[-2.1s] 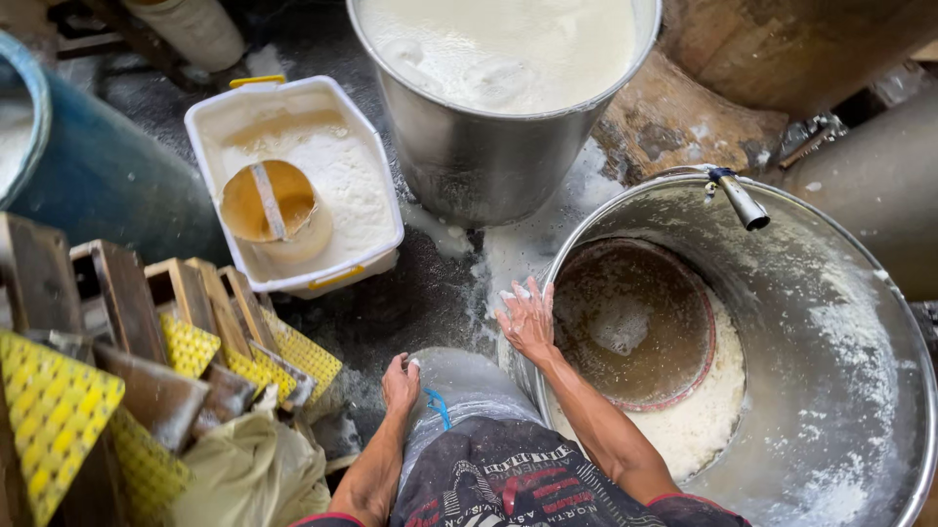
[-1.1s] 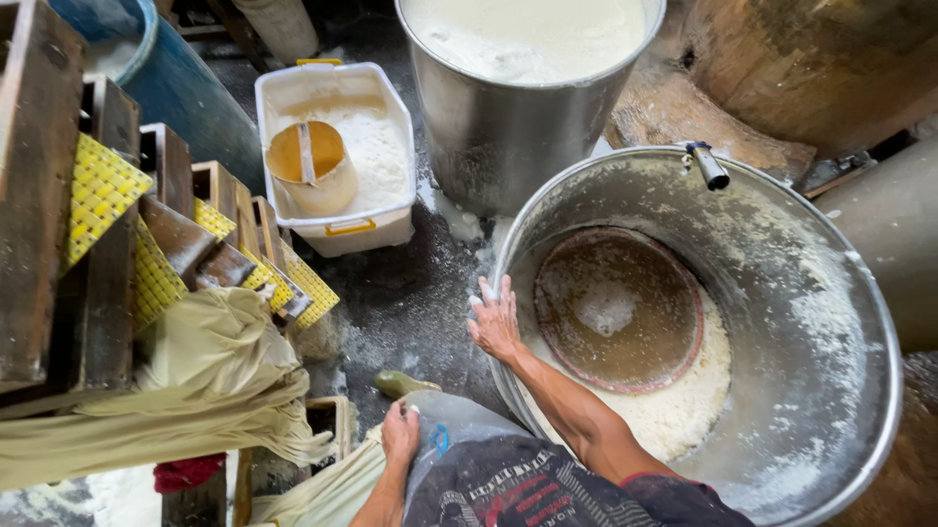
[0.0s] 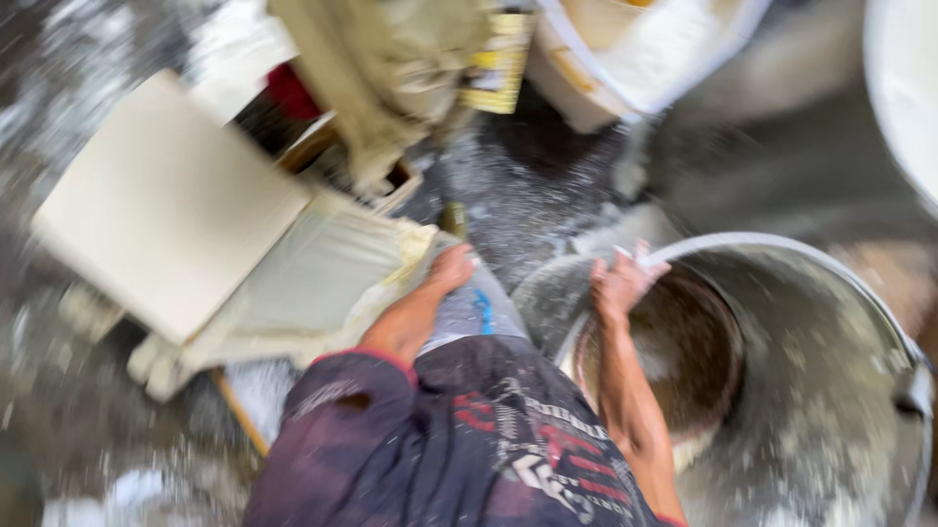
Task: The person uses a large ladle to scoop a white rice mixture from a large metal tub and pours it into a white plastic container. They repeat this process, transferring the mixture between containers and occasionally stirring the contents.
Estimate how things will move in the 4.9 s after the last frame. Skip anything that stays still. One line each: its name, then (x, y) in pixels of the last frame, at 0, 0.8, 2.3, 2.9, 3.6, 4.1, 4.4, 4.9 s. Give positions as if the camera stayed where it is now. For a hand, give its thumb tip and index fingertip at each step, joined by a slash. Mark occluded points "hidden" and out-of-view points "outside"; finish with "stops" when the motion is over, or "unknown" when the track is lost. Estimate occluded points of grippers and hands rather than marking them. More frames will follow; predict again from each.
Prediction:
large steel ladle: (915, 386) (915, 386) (915, 386) (926, 377) outside outside outside outside
left hand: (476, 260)/(472, 245) (456, 271)/(454, 259) (544, 189)/(537, 178) (580, 168)/(564, 161) (642, 173)/(626, 164) (582, 132)/(564, 130) (566, 143)/(548, 142) (585, 151)/(570, 147)
right hand: (602, 261)/(617, 250) (560, 266)/(577, 254) (669, 273)/(711, 278) (897, 406)/outside outside outside outside (894, 62)/(910, 46)

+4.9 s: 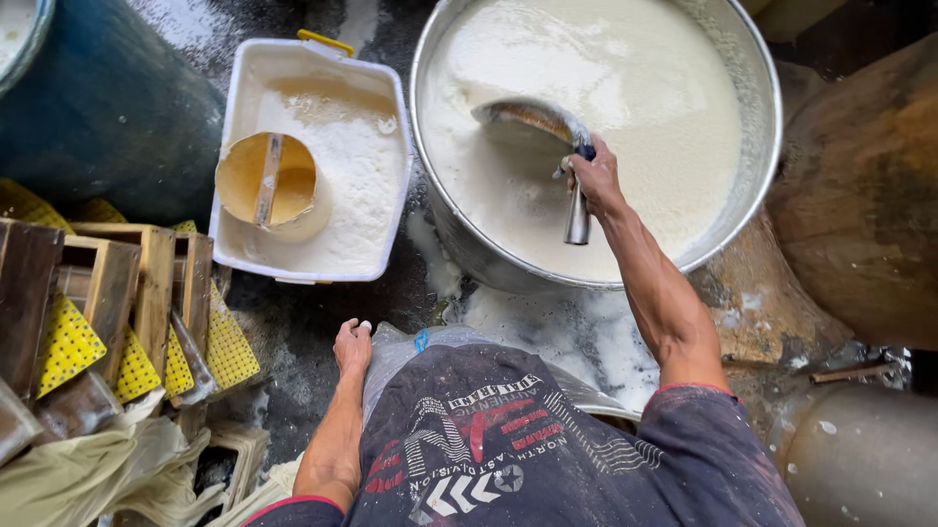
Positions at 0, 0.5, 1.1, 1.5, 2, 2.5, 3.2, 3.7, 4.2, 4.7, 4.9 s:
large steel ladle: (536, 129) (586, 249) (660, 284) (688, 277) (721, 282) (536, 373) (465, 432) (459, 416) stops
left hand: (366, 321)/(355, 317) (386, 321)/(376, 315) (374, 327)/(363, 324) (374, 330)/(362, 328) (366, 321)/(355, 317) (325, 338)/(316, 331) (316, 394)/(312, 383) (315, 400)/(311, 392) (313, 403)/(310, 395) stops
right hand: (567, 161)/(576, 136) (620, 276)/(639, 239) (710, 292)/(711, 258) (735, 261)/(723, 243) (791, 298)/(790, 254) (570, 396)/(576, 346) (496, 425)/(498, 395) (486, 420)/(496, 379) stops

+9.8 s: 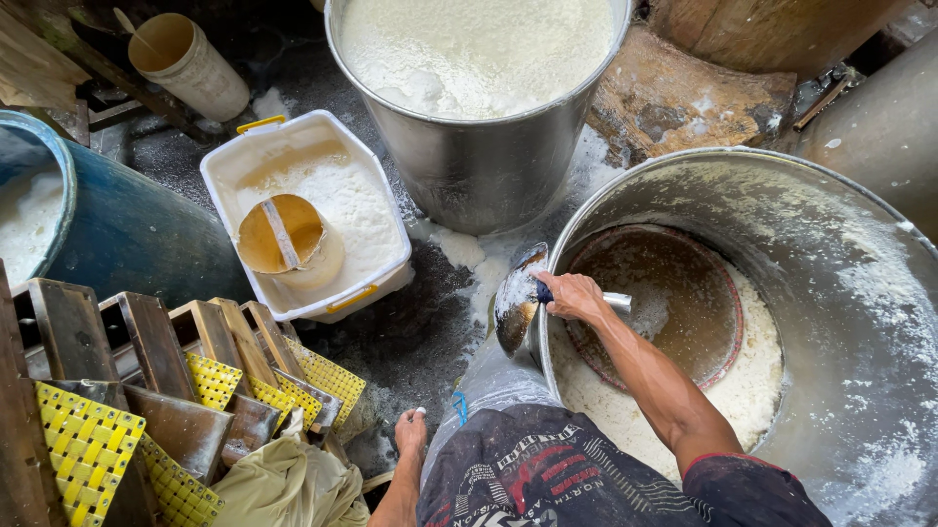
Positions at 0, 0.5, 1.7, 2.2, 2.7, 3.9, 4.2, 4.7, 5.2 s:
large steel ladle: (522, 297) (520, 299) (520, 300) (521, 300) (523, 297) (535, 297) (519, 265) (702, 370) (731, 396)
left hand: (423, 402)/(415, 403) (423, 403)/(416, 404) (423, 403)/(416, 405) (424, 404)/(418, 405) (425, 401)/(419, 403) (421, 406)/(421, 408) (470, 349)/(471, 346) (548, 278)/(533, 278) (550, 294)/(535, 299)
right hand: (555, 306)/(534, 271) (554, 307)/(532, 272) (555, 308)/(532, 272) (555, 307)/(533, 272) (557, 306)/(534, 270) (567, 315)/(549, 278) (602, 335)/(607, 289) (665, 445)/(679, 438) (720, 459)/(732, 461)

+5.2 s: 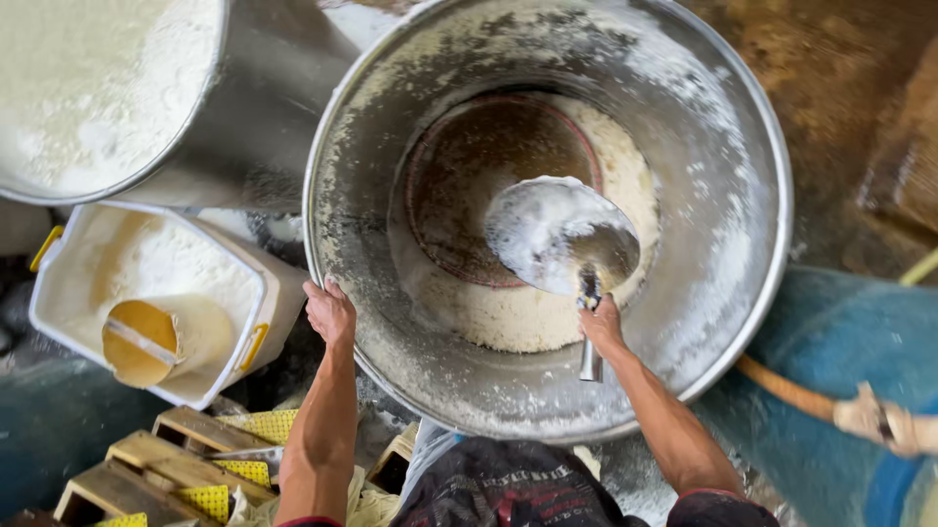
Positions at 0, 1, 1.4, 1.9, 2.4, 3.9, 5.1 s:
large steel ladle: (563, 239) (513, 187) (490, 217) (801, 291) (837, 259) (507, 224) (583, 133)
left hand: (328, 279)/(321, 292) (305, 317)/(296, 327) (313, 308)/(303, 318) (316, 294)/(295, 292) (325, 323)/(293, 299) (335, 320)/(299, 297) (333, 311)/(298, 289)
right hand: (578, 302)/(589, 297) (522, 242)/(524, 247) (500, 289)/(506, 301) (737, 376)/(747, 400) (717, 303)/(710, 308) (526, 305)/(534, 318) (590, 204)/(600, 204)

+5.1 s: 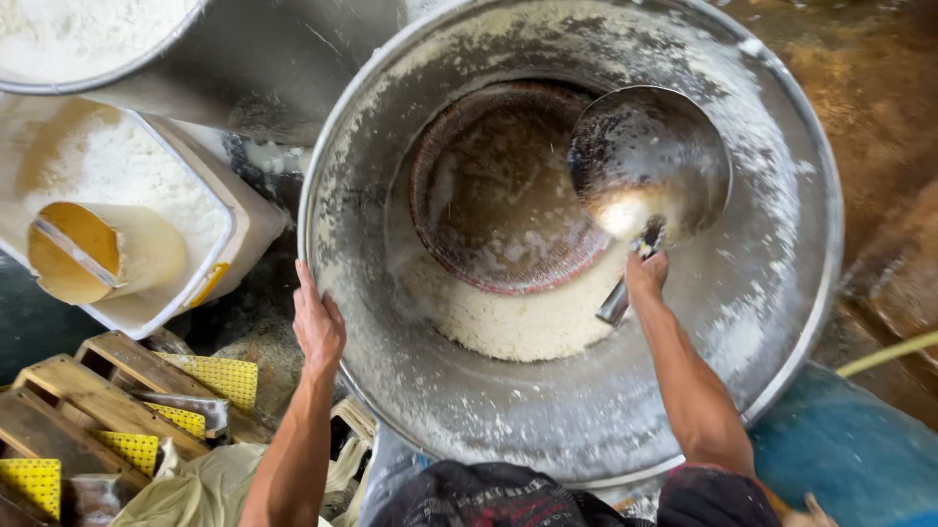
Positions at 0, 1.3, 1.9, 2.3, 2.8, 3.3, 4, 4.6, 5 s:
large steel ladle: (649, 168) (608, 263) outside (686, 183) (598, 164) (486, 205) (895, 420) (702, 221) (632, 170)
left hand: (328, 295)/(295, 263) (339, 298)/(307, 262) (341, 295)/(310, 258) (337, 290)/(307, 256) (337, 293)/(306, 263) (337, 293)/(305, 263) (356, 290)/(333, 251) (350, 299)/(320, 265) (350, 296)/(318, 266)
right hand: (632, 246)/(641, 249) (594, 364)/(601, 385) (799, 459)/(777, 448) (658, 263)/(666, 265) (606, 218)/(617, 220) (489, 272)/(490, 283) (778, 460)/(765, 479) (650, 305)/(650, 309) (632, 227)/(664, 231)

